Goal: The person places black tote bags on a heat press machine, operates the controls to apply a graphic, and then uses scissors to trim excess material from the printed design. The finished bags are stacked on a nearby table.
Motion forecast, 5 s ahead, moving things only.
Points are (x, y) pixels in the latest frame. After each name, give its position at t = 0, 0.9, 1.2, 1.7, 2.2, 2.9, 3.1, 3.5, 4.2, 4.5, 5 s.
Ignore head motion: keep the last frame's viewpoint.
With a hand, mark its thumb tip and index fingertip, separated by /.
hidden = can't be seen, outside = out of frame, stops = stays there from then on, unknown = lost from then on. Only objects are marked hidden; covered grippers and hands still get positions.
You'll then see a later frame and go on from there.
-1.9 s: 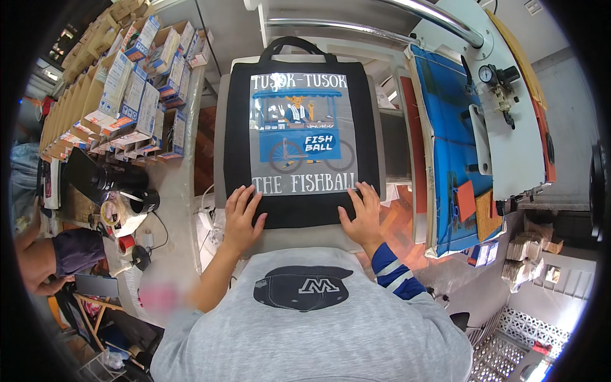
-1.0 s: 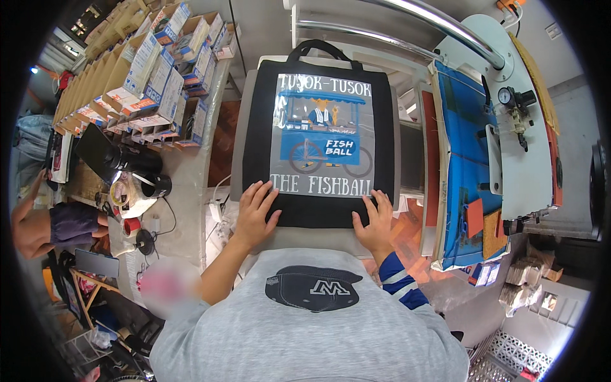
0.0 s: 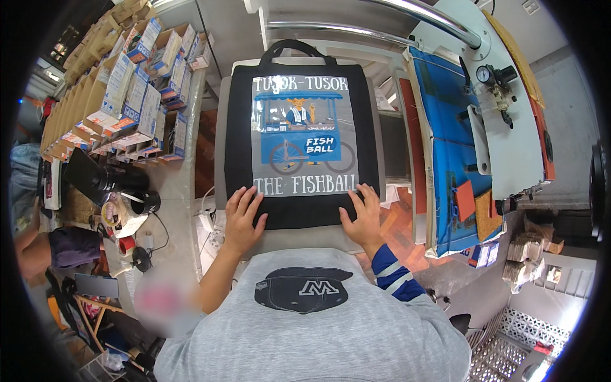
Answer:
heat press head with blue platen: (477, 141) (477, 141) (477, 141) (477, 141) (477, 141) (477, 141) (477, 141) (478, 140) (460, 130) (403, 141) (296, 160)
left hand: (263, 216)/(261, 195) (265, 215)/(262, 195) (265, 214)/(263, 195) (263, 214)/(261, 194) (264, 215)/(261, 194) (265, 215)/(261, 194) (264, 214)/(262, 193) (238, 203)/(233, 191) (259, 264)/(255, 264) (245, 250)/(244, 250) (251, 272)/(251, 271)
right hand: (343, 210)/(351, 192) (345, 209)/(352, 191) (346, 211)/(354, 194) (345, 212)/(353, 195) (345, 212)/(353, 193) (346, 211)/(354, 193) (371, 204)/(382, 188) (509, 194)/(510, 198) (485, 189)/(484, 193) (419, 210)/(445, 202) (303, 225)/(365, 206)

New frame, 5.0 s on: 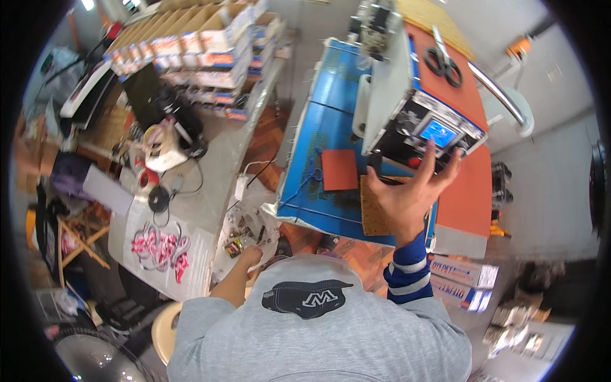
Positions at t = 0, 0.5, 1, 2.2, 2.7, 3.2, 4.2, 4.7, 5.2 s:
heat press head with blue platen: (377, 129) (372, 138) (369, 145) (365, 124) (370, 145) (395, 154) (393, 138) (388, 136) (381, 135)
left hand: (260, 253)/(260, 254) (263, 285)/(261, 283) (297, 287)/(296, 286) (328, 349)/(328, 346) (320, 338)/(318, 337) (307, 297)/(303, 295) (284, 274)/(283, 274) (272, 269)/(271, 270) (267, 272)/(265, 272)
right hand: (377, 169)/(437, 139) (383, 161)/(428, 142) (364, 172)/(378, 155) (366, 153)/(376, 119) (365, 174)/(378, 146) (365, 194)/(377, 161) (352, 185)/(371, 170) (360, 184)/(377, 170) (363, 177)/(379, 174)

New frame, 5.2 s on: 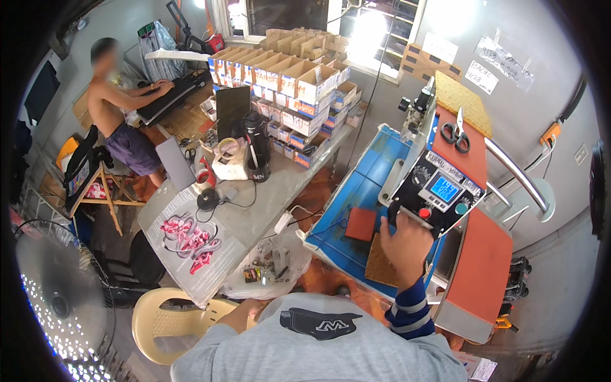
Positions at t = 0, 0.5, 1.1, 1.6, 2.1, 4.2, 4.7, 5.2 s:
heat press head with blue platen: (406, 191) (425, 187) (433, 185) (444, 181) (434, 178) (470, 322) hidden hidden
left hand: (273, 305)/(271, 305) (302, 290)/(300, 290) (278, 290)/(278, 289) (302, 290)/(302, 290) (287, 282)/(284, 282) (310, 266)/(304, 236) unknown

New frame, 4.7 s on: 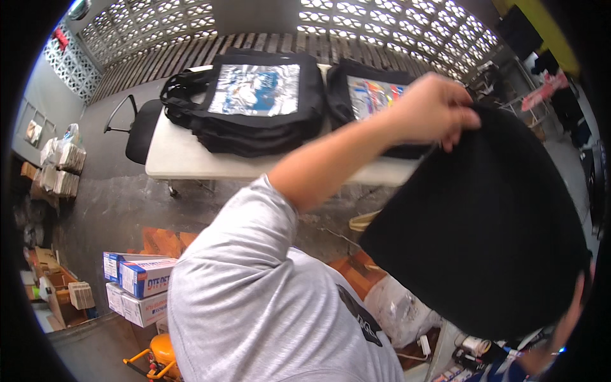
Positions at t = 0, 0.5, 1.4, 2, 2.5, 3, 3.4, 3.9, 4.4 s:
black tote bag with fishball graphic: (487, 224) outside (244, 98) (211, 96) stops
stack of black fishball tote bags: (256, 103) (256, 103) (236, 123) (214, 104) stops
stack of black Filipino street food tote bags: (374, 103) (374, 103) (374, 103) (374, 103) (374, 103) (370, 106) (372, 98) (359, 96) (346, 94)
black tote bag with Filipino street food graphic: (375, 96) (375, 96) (375, 96) (375, 96) (375, 96) (374, 98) (376, 93) (362, 92) (349, 90)
left hand: (475, 122)/(469, 121) outside (191, 144)/(194, 148) (124, 138)/(127, 140) (303, 125)/(301, 131) (332, 128)/(318, 127) (331, 126)/(313, 126) (304, 130)/(287, 120) (287, 141)/(269, 133)

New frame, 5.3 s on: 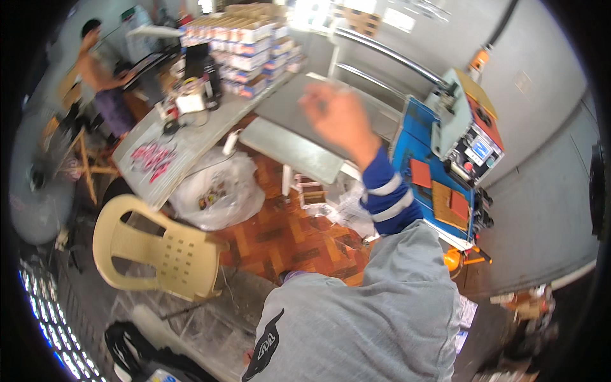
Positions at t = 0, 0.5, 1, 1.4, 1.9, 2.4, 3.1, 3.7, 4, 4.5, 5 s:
black-handled scissors: (482, 114) (354, 203) (239, 268) (197, 288) (159, 325) (148, 341) (182, 366) (185, 363) (184, 364) (180, 370) (177, 380)
black tote bag with Filipino street food graphic: (164, 376) (164, 376) (164, 376) outside outside outside (185, 377) stops
left hand: (214, 334)/(219, 334) (220, 284)/(222, 287) (182, 346)/(178, 344) (174, 360)/(168, 362) (158, 350)/(153, 351) (184, 367)/(176, 373) (203, 363)/(178, 367) (202, 361)/(177, 367) stops
right hand: (306, 101)/(310, 92) (445, 94)/(445, 93) (370, 60)/(374, 50) (219, 276)/(210, 266) (174, 313)/(173, 307) (159, 335)/(154, 329) (195, 351)/(194, 345) (199, 346)/(196, 341) (197, 347)/(193, 342) (193, 351)/(191, 345) (186, 357)/(187, 351)

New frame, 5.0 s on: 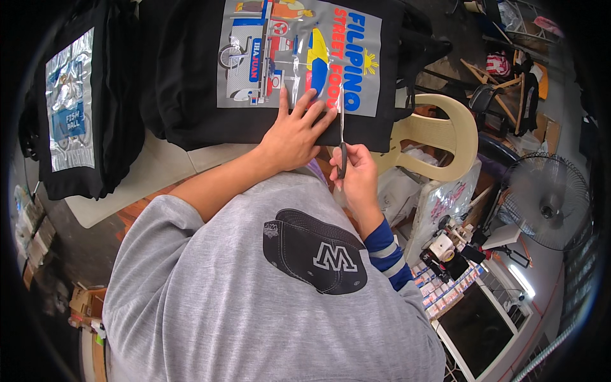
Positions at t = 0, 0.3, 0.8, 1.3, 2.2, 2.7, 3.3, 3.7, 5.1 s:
black-handled scissors: (342, 138) (345, 130) (346, 115) (347, 104) (349, 88) (349, 77) (350, 68) (350, 57) (408, 104)
left hand: (315, 147)/(336, 110) (315, 148)/(336, 110) (315, 148)/(334, 111) (316, 148)/(333, 112) (313, 149)/(334, 111) (313, 150)/(334, 111) (313, 149)/(333, 112) (314, 150)/(334, 111) (287, 144)/(309, 115)
right hand: (338, 149)/(339, 150) (340, 138)/(341, 142) (341, 122)/(342, 126) (342, 110)/(343, 114) (345, 93)/(345, 97) (345, 82)/(345, 87) (346, 71)/(345, 78) (346, 60)/(347, 68) (395, 117)/(400, 109)

